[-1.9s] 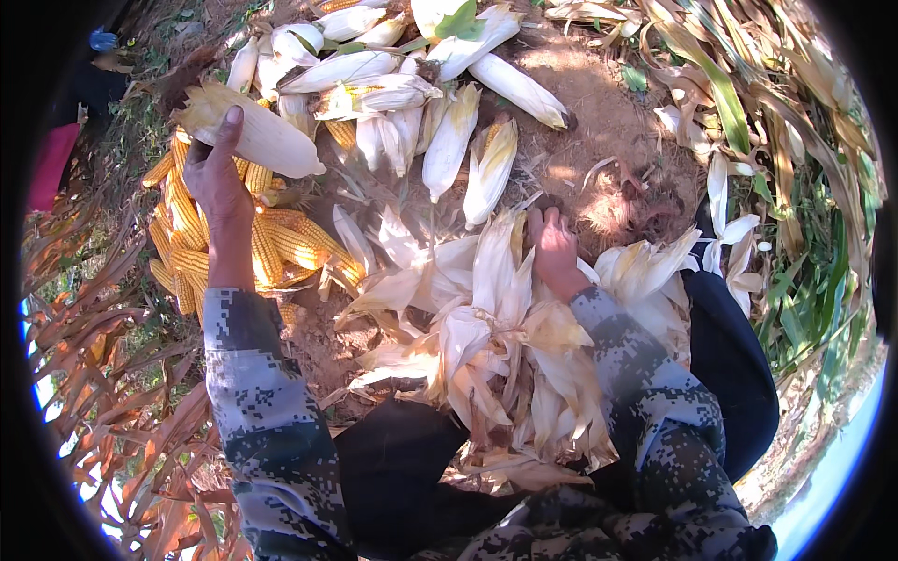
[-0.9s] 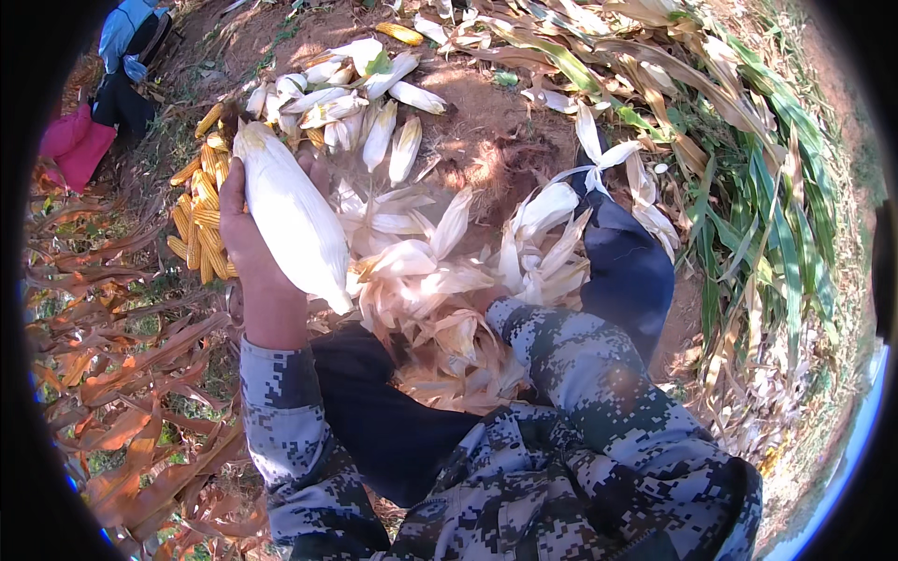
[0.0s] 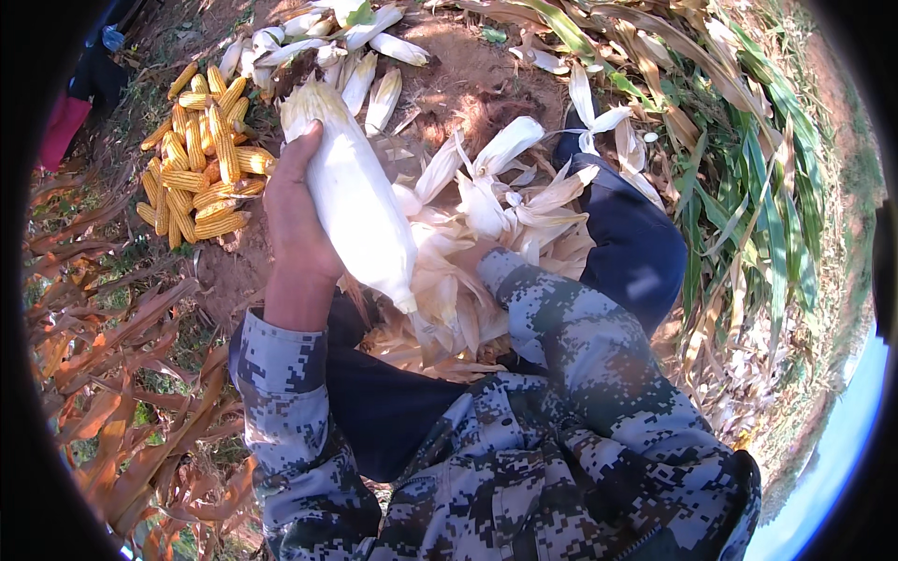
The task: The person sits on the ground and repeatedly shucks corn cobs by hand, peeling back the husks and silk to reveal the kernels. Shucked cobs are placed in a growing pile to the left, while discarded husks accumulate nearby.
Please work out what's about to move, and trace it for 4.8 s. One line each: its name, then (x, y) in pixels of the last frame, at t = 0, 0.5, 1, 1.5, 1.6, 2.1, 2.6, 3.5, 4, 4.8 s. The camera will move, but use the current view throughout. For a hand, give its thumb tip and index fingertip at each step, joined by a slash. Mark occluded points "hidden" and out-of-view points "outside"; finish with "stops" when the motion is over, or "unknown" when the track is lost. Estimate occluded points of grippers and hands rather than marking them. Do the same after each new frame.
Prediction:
large ear of corn: (351, 196) (329, 212) (314, 207) (324, 203) (324, 201) (339, 193) (372, 223) (413, 144) (404, 147) (407, 183)
heap of loose corn husks: (463, 266) (434, 261) (414, 228) (462, 269) stops
left hand: (309, 128)/(347, 135) (271, 156)/(331, 149) (253, 171)/(320, 164) (262, 177)/(343, 187) (257, 180)/(347, 193) (297, 172)/(363, 183) (354, 179)/(387, 187) (431, 185)/(385, 109) (452, 184)/(383, 135) (438, 170)/(408, 142)
right hand: (451, 268)/(455, 258) (445, 196)/(445, 190) (429, 193)/(432, 195) (470, 163)/(481, 157) (491, 165)/(503, 162) (476, 167)/(481, 156) (509, 80)/(530, 70) (431, 78)/(422, 74) (546, 16)/(537, 29) (406, 100)/(396, 116)

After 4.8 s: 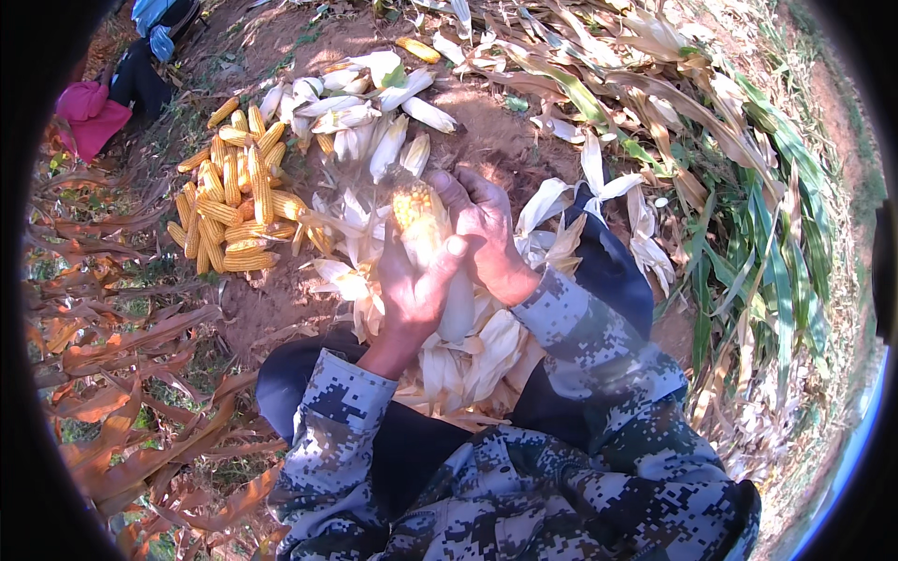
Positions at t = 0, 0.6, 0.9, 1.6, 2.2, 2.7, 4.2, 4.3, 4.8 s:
large ear of corn: (432, 250) (431, 242) (414, 232) (382, 204) (473, 179) (483, 173) (349, 223) (351, 229) (459, 237)
left hand: (460, 241)/(435, 212) (387, 182)/(410, 193) (373, 181)/(370, 180) (347, 171)/(368, 182) (324, 170)/(354, 175) (357, 196)/(320, 174) (302, 192)/(330, 193) (306, 198)/(334, 196) (456, 264)/(426, 222)
right hand: (435, 176)/(426, 187) (460, 156)/(440, 172) (426, 230)/(420, 251) (425, 243)/(422, 230) (490, 149)/(481, 150) (521, 121)/(480, 140) (403, 325)/(392, 255) (401, 339)/(387, 277) (425, 342)/(416, 327)

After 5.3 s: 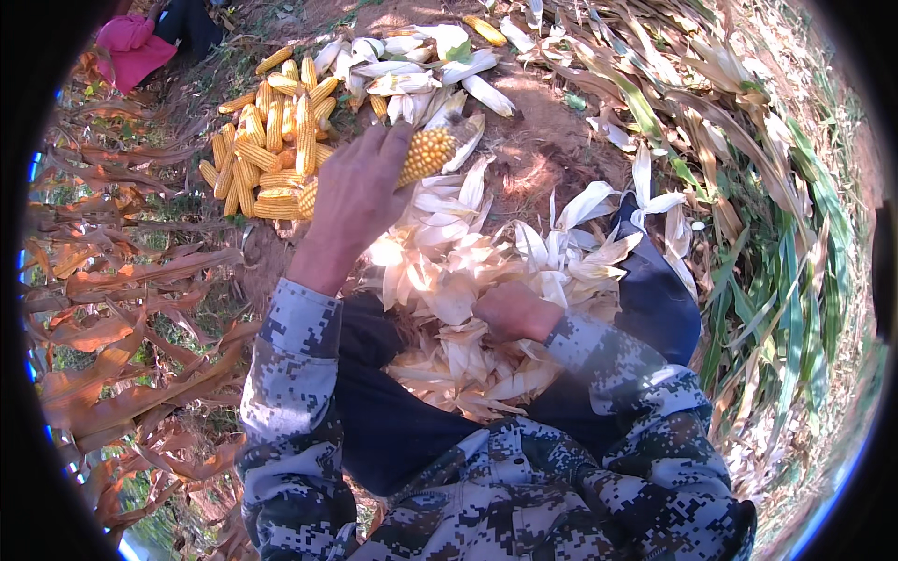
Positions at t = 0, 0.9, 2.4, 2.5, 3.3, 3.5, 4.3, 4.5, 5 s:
large ear of corn: (382, 168) (254, 77) stops
ear of corn with exposed tip: (467, 139) (467, 139) (464, 151) (461, 153) (419, 183) (454, 185) (527, 214) (514, 195) (484, 159)
left hand: (406, 182)/(400, 129) (470, 327)/(473, 303) (430, 259)/(438, 235) (436, 258)/(442, 232) (446, 154)/(419, 145) (480, 151)/(454, 122) (538, 241)/(521, 167) (549, 191)/(512, 130) (464, 99)/(466, 142)
right hand: (495, 325)/(489, 319) (540, 258)/(540, 254) (460, 153)/(467, 157) (462, 159)/(465, 159) (418, 233)/(420, 190) (462, 214)/(459, 183) (552, 140)/(548, 145) (581, 116)/(575, 129) (582, 102)/(585, 107)

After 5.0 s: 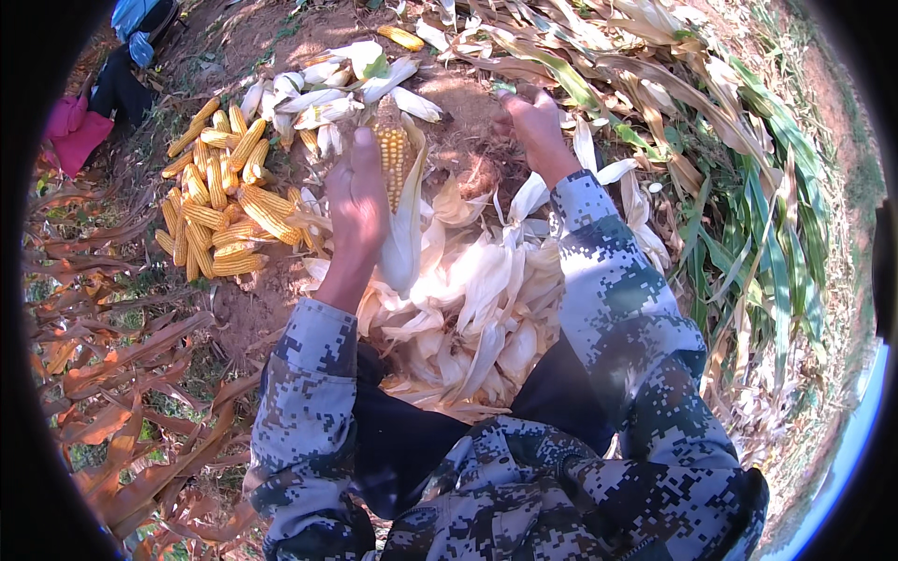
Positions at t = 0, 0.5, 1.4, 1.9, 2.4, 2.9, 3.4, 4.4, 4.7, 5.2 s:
ear of corn with exposed tip: (394, 189) (439, 180) (513, 134) (489, 151) (449, 169) (440, 159) (331, 148) (428, 246) (403, 210) (436, 199)
left hand: (364, 130)/(381, 171) (404, 132)/(421, 142) (386, 101)/(414, 108) (433, 163)/(413, 158) (487, 176)/(459, 159) (474, 160)/(464, 155) (313, 107)/(335, 118) (468, 239)/(439, 209) (428, 185)/(415, 193) (433, 202)/(397, 185)
right hand: (500, 93)/(506, 96) (426, 149)/(420, 129) (548, 83)/(536, 84) (505, 82)/(489, 101) (487, 108)/(459, 121) (510, 109)/(486, 116) (452, 157)/(440, 178) (429, 333)/(417, 317) (436, 331)/(423, 287) (432, 218)/(427, 231)

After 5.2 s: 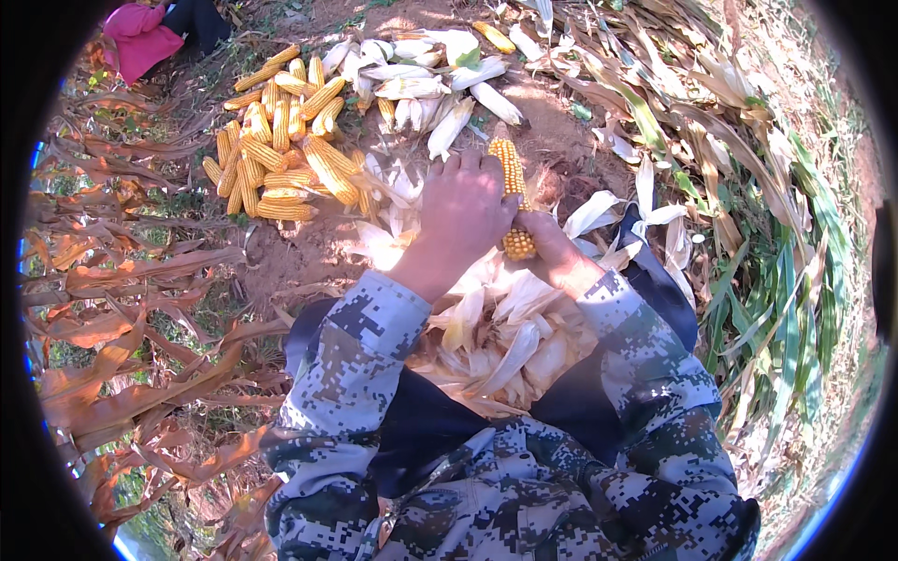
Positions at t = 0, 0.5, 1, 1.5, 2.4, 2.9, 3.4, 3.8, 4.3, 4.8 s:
ear of corn with exposed tip: (511, 196) (382, 144) (252, 89) stops
slender ear of corn: (450, 128) (450, 128) (450, 128) (450, 128) (458, 131) (460, 134) (491, 138) (534, 194) (540, 236) (519, 213)
left hand: (519, 197)/(488, 171) (597, 279)/(580, 258) (544, 233)/(540, 213) (522, 218)/(522, 201) (497, 218)/(496, 199) (464, 200)/(434, 169) (501, 177)/(471, 130) (529, 236)/(514, 174) (529, 294)/(520, 197) (511, 193)/(521, 201)
right hand: (508, 212)/(498, 223) (366, 162)/(377, 167) (413, 175)/(415, 176) (447, 158)/(452, 164) (456, 150)/(459, 157) (446, 193)/(449, 174) (476, 227)/(471, 181) (579, 142)/(556, 140) (545, 192)/(528, 177) (559, 153)/(539, 160)

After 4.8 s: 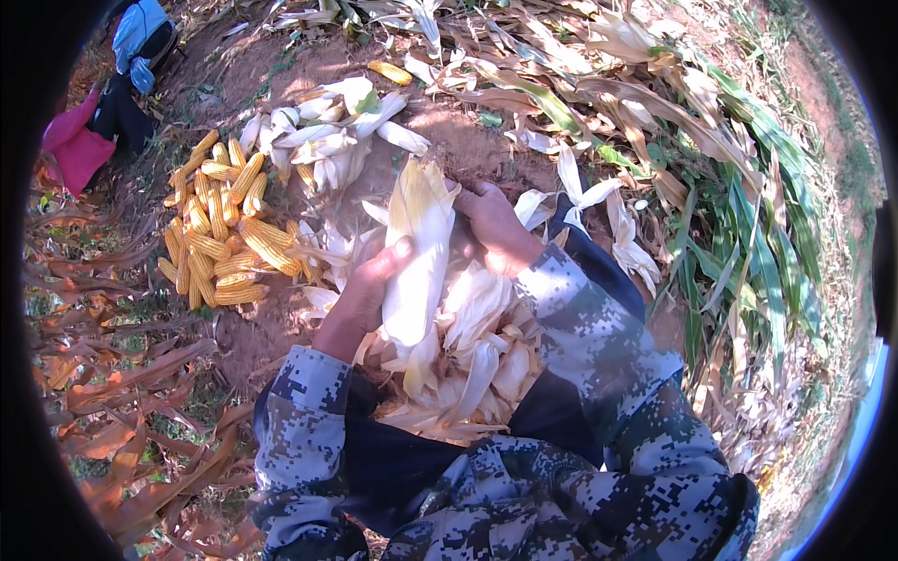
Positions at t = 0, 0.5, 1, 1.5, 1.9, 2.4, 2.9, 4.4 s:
slender ear of corn: (417, 252) (420, 253) (353, 232) (276, 225) (334, 204) (436, 203) (451, 184) (501, 158)
left hand: (400, 238)/(425, 236) (395, 215)/(428, 228) (322, 181)/(345, 190) (222, 188)/(247, 184) (284, 171)/(323, 172) (402, 170)/(414, 172) (382, 158)/(397, 155) (444, 241)/(480, 249)
right hand: (444, 181)/(429, 193) (447, 193)/(442, 199) (393, 315)/(392, 319) (467, 237)/(461, 238) (454, 188)/(471, 156) (423, 209)/(416, 187) (455, 179)/(434, 177) (509, 115)/(494, 115)

